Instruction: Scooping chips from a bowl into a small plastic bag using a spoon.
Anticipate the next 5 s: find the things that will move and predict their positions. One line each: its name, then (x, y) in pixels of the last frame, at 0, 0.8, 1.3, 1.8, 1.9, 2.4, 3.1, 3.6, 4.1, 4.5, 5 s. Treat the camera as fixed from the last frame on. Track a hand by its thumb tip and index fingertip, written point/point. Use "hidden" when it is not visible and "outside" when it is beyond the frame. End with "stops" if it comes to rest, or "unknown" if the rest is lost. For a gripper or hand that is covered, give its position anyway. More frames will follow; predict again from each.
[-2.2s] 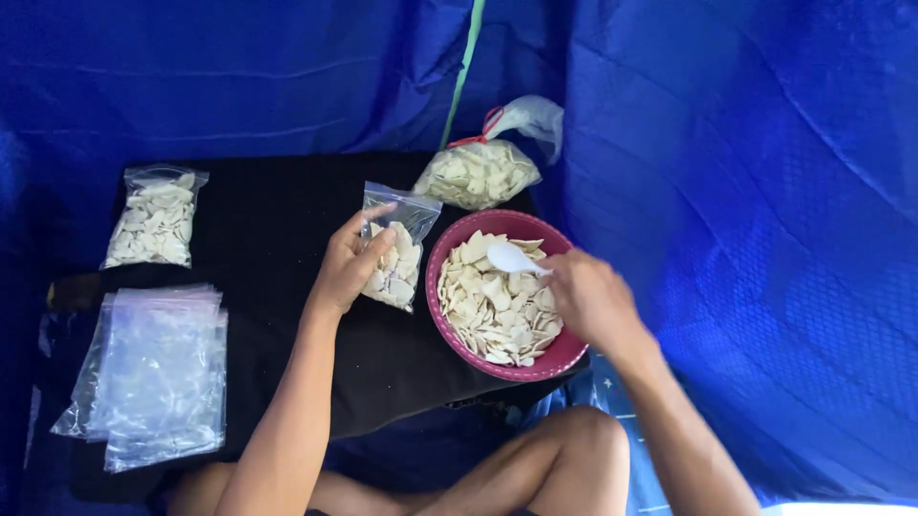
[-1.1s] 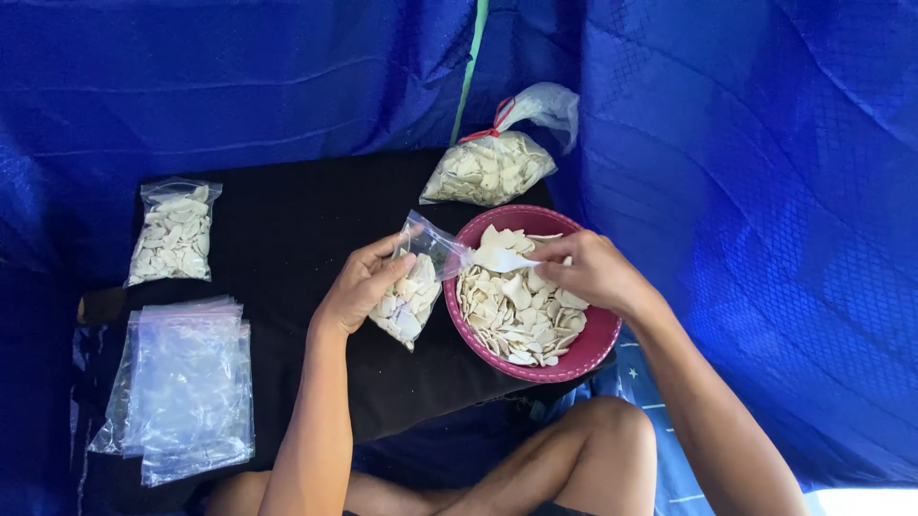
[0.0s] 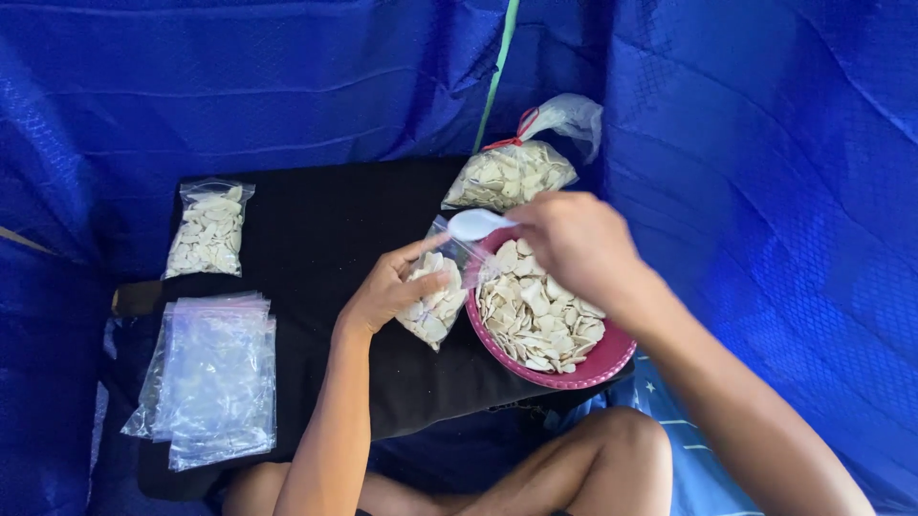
white plastic spoon: (495, 222) (553, 269) (528, 275) (521, 238) (507, 237) (470, 233) (561, 270) (543, 263) (530, 268) (540, 266) (476, 243)
left hand: (447, 281)/(445, 241) (435, 261)/(442, 239) (436, 263)/(441, 239) (441, 272)/(445, 244) (443, 272)/(444, 244) (442, 277)/(441, 246) (432, 254)/(435, 247) (428, 259)/(432, 245) (428, 263)/(436, 246) (428, 264)/(435, 248) (428, 263)/(432, 254)
right hand: (524, 230)/(517, 231) (582, 276)/(570, 273) (548, 283)/(538, 278) (549, 251)/(541, 241) (534, 250)/(525, 240) (497, 241)/(487, 239) (585, 285)/(580, 284) (573, 266)/(562, 266) (555, 276)/(544, 270) (571, 274)/(557, 266) (504, 252)/(495, 244)

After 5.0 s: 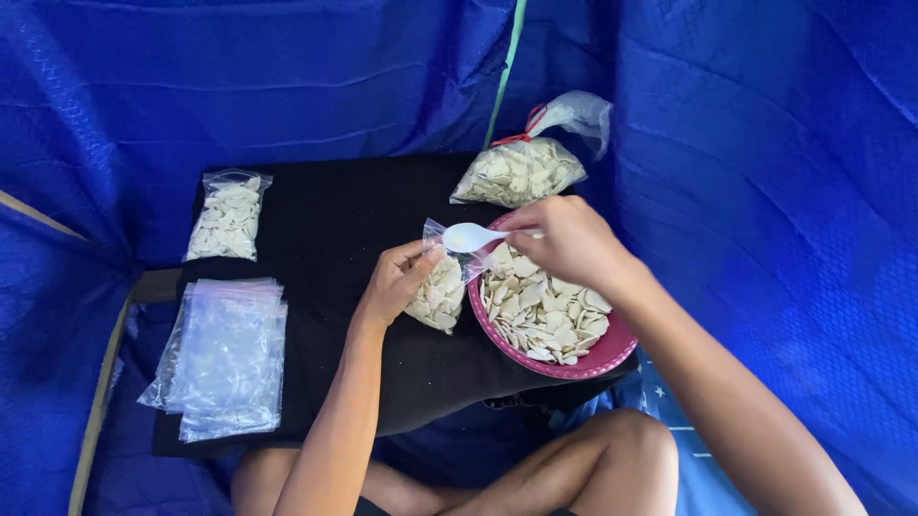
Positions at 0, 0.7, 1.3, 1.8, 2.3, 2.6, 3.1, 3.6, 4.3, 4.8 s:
small clear zip bag of chips: (443, 280) (440, 275) (440, 277) (440, 279) (436, 271) (411, 249) (352, 294) (347, 319) (362, 354) (343, 350)
white plastic spoon: (486, 235) (529, 262) (543, 250) (474, 235) (532, 233) (551, 281) stops
left hand: (440, 255)/(445, 247) (433, 251)/(443, 242) (433, 253)/(445, 244) (432, 252)/(433, 276) (427, 249)/(439, 241) (422, 249)/(415, 244) (373, 283)/(352, 287) (310, 285)/(336, 276) (353, 365)/(340, 323) (318, 332)/(290, 330)
right hand: (513, 245)/(505, 238) (556, 267)/(551, 268) (571, 263)/(563, 252) (497, 244)/(487, 236) (561, 239)/(552, 235) (581, 296)/(576, 275) (401, 352)/(421, 278) (354, 360)/(363, 342) (400, 311)/(406, 264) (386, 322)/(391, 291)

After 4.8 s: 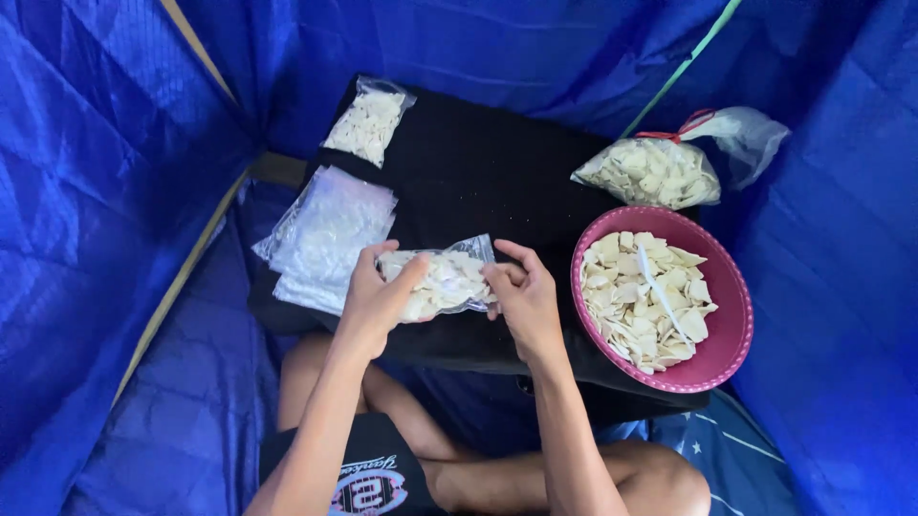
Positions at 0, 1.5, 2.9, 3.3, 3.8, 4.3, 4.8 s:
small clear zip bag of chips: (439, 281) (501, 300) (564, 293) (564, 291) (562, 266) (569, 264) (570, 266)
white plastic spoon: (658, 291) (658, 291) (659, 314) (698, 311) (677, 293) (680, 298) (683, 303)
left hand: (429, 253)/(398, 246) (496, 289)/(502, 251) (558, 269)/(569, 250) (556, 264)/(568, 245) (555, 237)/(568, 220) (569, 238)/(580, 223) (566, 241)/(579, 226)
right hand: (486, 270)/(497, 245) (554, 283)/(551, 286) (666, 330)/(653, 327) (737, 340)/(715, 328) (709, 306)/(696, 310) (674, 327)/(669, 336) (717, 329)/(692, 321)

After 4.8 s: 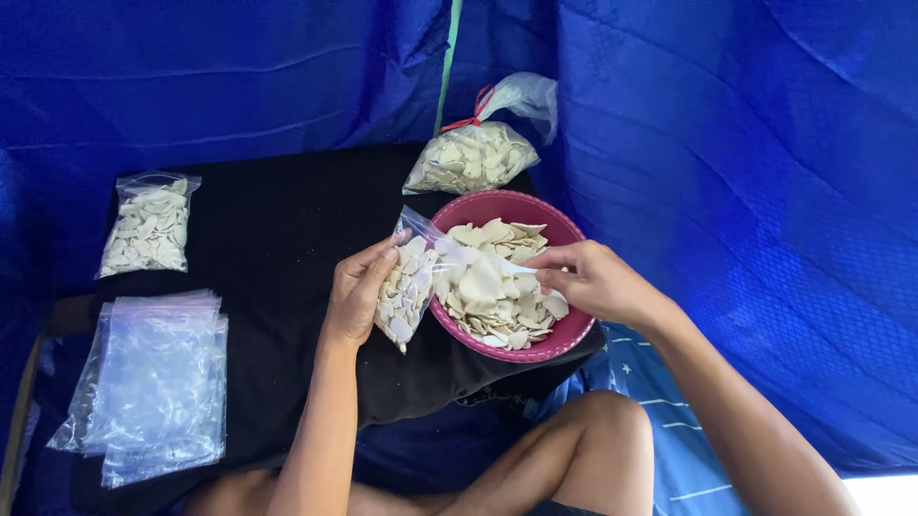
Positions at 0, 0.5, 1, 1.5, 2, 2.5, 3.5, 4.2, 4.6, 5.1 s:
white plastic spoon: (514, 268) (547, 249) (456, 223) (448, 229) (550, 201) (530, 257) (515, 274) (531, 258) (485, 238) (470, 220)
right hand: (544, 280)/(525, 281) (585, 260)/(566, 259) (499, 226)/(489, 237) (489, 225)/(476, 233) (585, 209)/(575, 218) (560, 253)/(551, 260) (536, 278)/(520, 281) (566, 259)/(547, 266) (519, 236)/(507, 246) (518, 221)/(504, 226)

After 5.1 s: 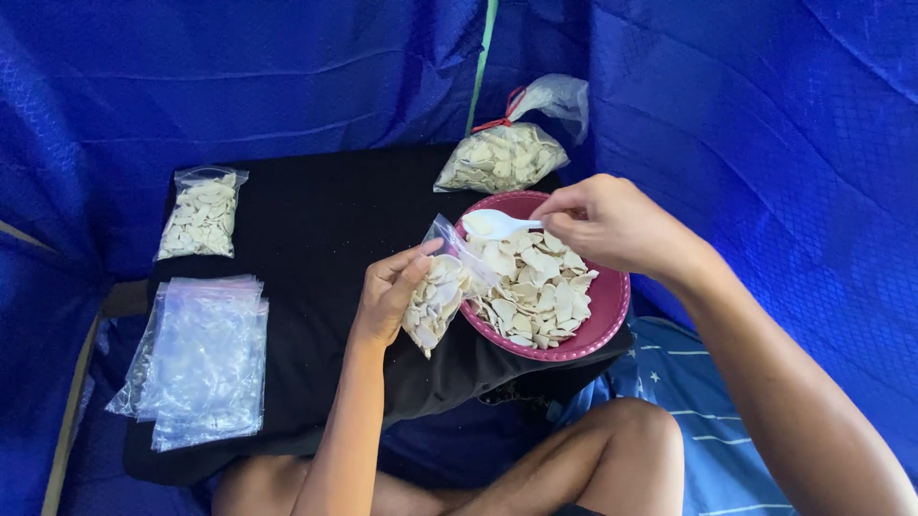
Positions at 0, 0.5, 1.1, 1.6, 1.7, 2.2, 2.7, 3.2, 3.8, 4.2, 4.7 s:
small clear zip bag of chips: (440, 287) (445, 287) (437, 283) (438, 284) (438, 284) (439, 285) (436, 291) (437, 291) (443, 290) (442, 288) (414, 285)
white plastic spoon: (509, 224) (481, 238) (539, 268) (552, 268) (546, 273) (547, 281) (525, 293) (539, 265) (477, 239) (508, 245) (551, 266)
left hand: (429, 263)/(439, 246) (428, 267)/(435, 250) (423, 259)/(435, 243) (424, 260)/(436, 243) (423, 260)/(435, 244) (422, 260)/(436, 246) (419, 267)/(434, 253) (420, 265)/(434, 252) (429, 268)/(437, 248) (429, 267)/(435, 247) (413, 282)/(400, 268)
right hand: (556, 227)/(541, 232) (510, 232)/(512, 246) (573, 268)/(563, 274) (588, 269)/(574, 271) (576, 275)/(562, 280) (573, 281)/(563, 280) (559, 299)/(544, 298) (588, 270)/(573, 277) (506, 236)/(517, 245) (549, 234)/(551, 241) (581, 266)/(576, 267)

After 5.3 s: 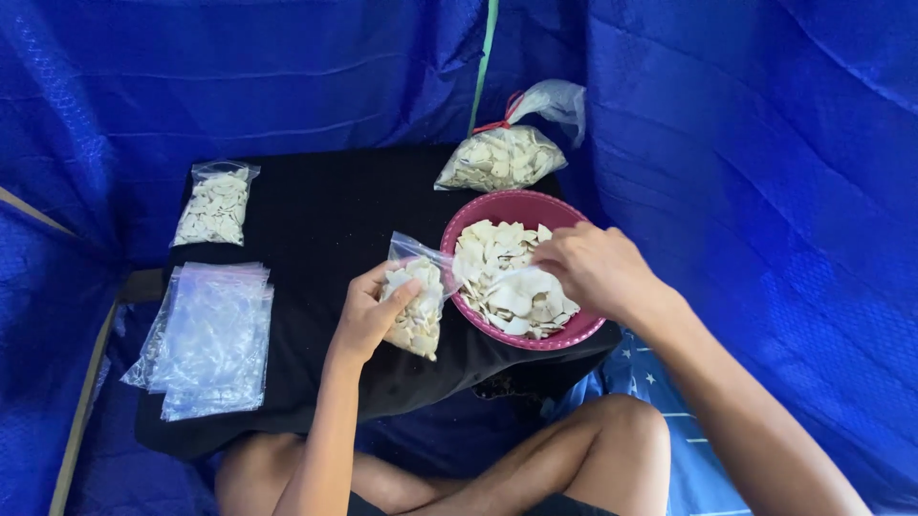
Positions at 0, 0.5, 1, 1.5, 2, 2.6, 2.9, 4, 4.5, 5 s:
small clear zip bag of chips: (417, 295) (423, 280) (424, 280) (421, 275) (423, 277) (427, 279) (426, 278) (424, 276) (422, 274) (409, 266)
white plastic spoon: (529, 272) (552, 246) (500, 271) (513, 271) (530, 264) (552, 267) (559, 262) (441, 217) (428, 224) (543, 234)
left hand: (418, 289)/(419, 270) (428, 268)/(432, 264) (432, 268)/(421, 286) (427, 264)/(429, 270) (426, 264)/(434, 264) (419, 261)/(431, 256) (418, 261)/(430, 267) (429, 256)/(436, 251) (429, 261)/(431, 253) (393, 245)/(404, 231)
right hand: (547, 264)/(541, 266) (586, 241)/(579, 251) (520, 274)/(517, 282) (532, 270)/(517, 276) (548, 265)/(533, 265) (579, 267)/(565, 270) (594, 262)/(588, 265) (471, 210)/(481, 218) (457, 217)/(460, 223) (577, 234)/(576, 236)

